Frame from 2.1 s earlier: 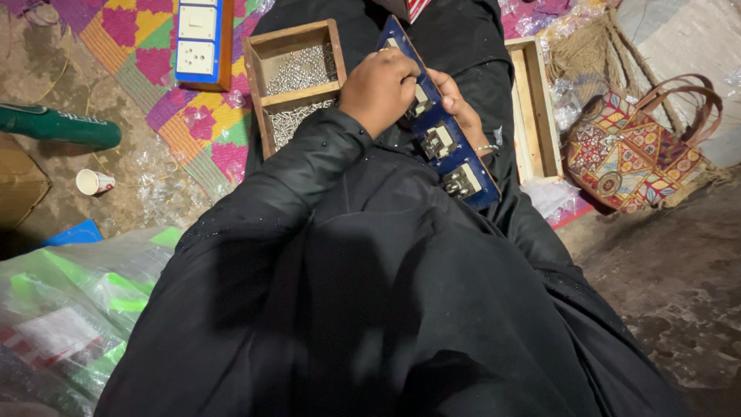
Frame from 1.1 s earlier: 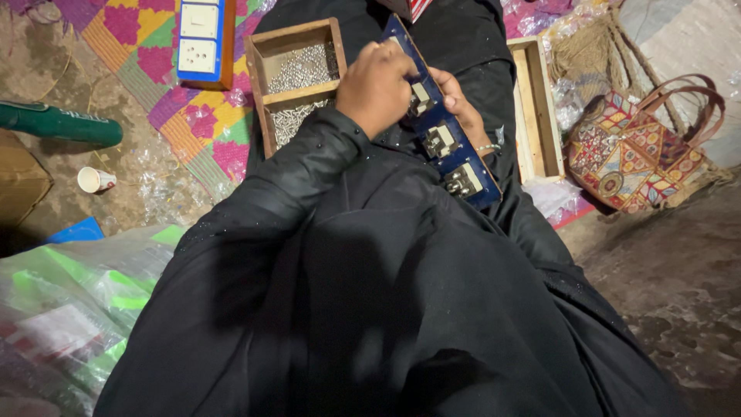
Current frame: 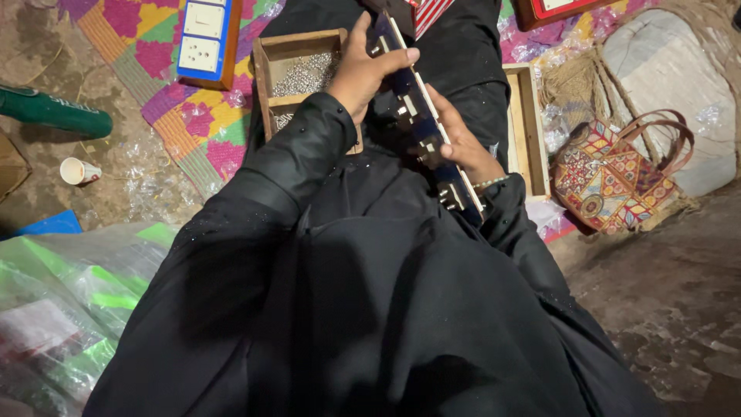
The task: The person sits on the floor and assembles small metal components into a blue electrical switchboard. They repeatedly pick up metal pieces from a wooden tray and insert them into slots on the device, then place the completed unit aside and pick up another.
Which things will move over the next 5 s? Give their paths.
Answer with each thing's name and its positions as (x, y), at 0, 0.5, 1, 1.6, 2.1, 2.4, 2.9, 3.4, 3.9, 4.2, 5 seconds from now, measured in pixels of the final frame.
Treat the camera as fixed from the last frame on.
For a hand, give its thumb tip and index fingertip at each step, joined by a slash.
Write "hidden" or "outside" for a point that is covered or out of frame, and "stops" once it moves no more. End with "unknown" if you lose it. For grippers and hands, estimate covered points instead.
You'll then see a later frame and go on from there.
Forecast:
left hand: (410, 58)/(372, 14) (407, 54)/(372, 10) (312, 62)/(308, 59) (313, 74)/(308, 66) (401, 97)/(399, 95) (412, 102)/(407, 99) (415, 99)/(413, 97) (419, 103)/(415, 100) (422, 105)/(417, 101) (410, 104)/(419, 100) (411, 114)/(424, 109)
right hand: (444, 149)/(424, 88) (443, 153)/(436, 110) (448, 136)/(431, 96) (465, 121)/(429, 83) (436, 130)/(415, 97) (449, 126)/(419, 95) (453, 125)/(418, 93) stops

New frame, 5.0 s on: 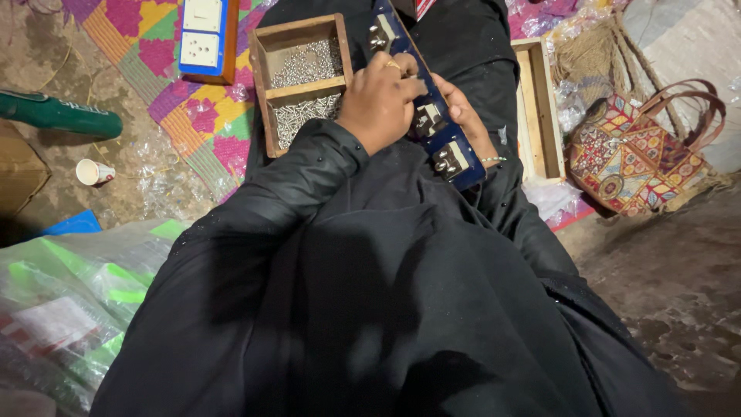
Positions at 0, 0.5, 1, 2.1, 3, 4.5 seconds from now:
blue switchboard panel: (426, 97) (424, 97) (427, 91) (405, 87) (417, 79) (423, 82)
left hand: (407, 98)/(421, 92) (406, 101)/(420, 92) (410, 66)/(363, 30) (404, 77)/(398, 49) (323, 63)/(323, 55) (420, 78)/(419, 75)
right hand: (454, 105)/(420, 74) (453, 104)/(421, 74) (446, 118)/(430, 71) (417, 156)/(418, 103) (456, 100)/(434, 64) (456, 104)/(432, 73)

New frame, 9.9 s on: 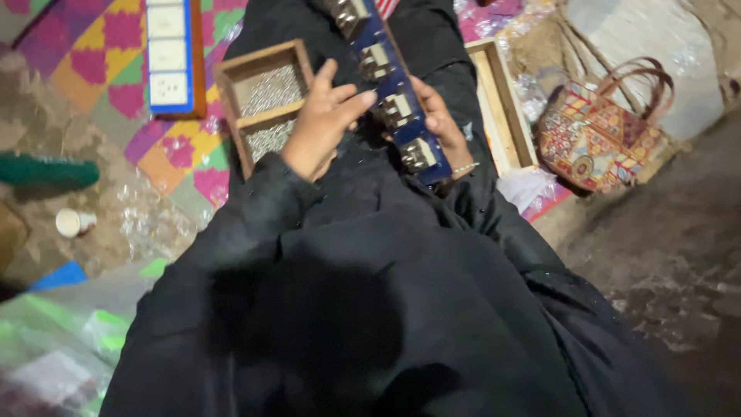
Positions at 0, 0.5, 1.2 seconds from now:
blue switchboard panel: (390, 86) (381, 106) (371, 96)
left hand: (372, 94)/(333, 55) (368, 81)/(323, 52) (354, 68)/(317, 34)
right hand: (430, 120)/(407, 80) (403, 144)/(386, 94) (403, 161)/(395, 113)

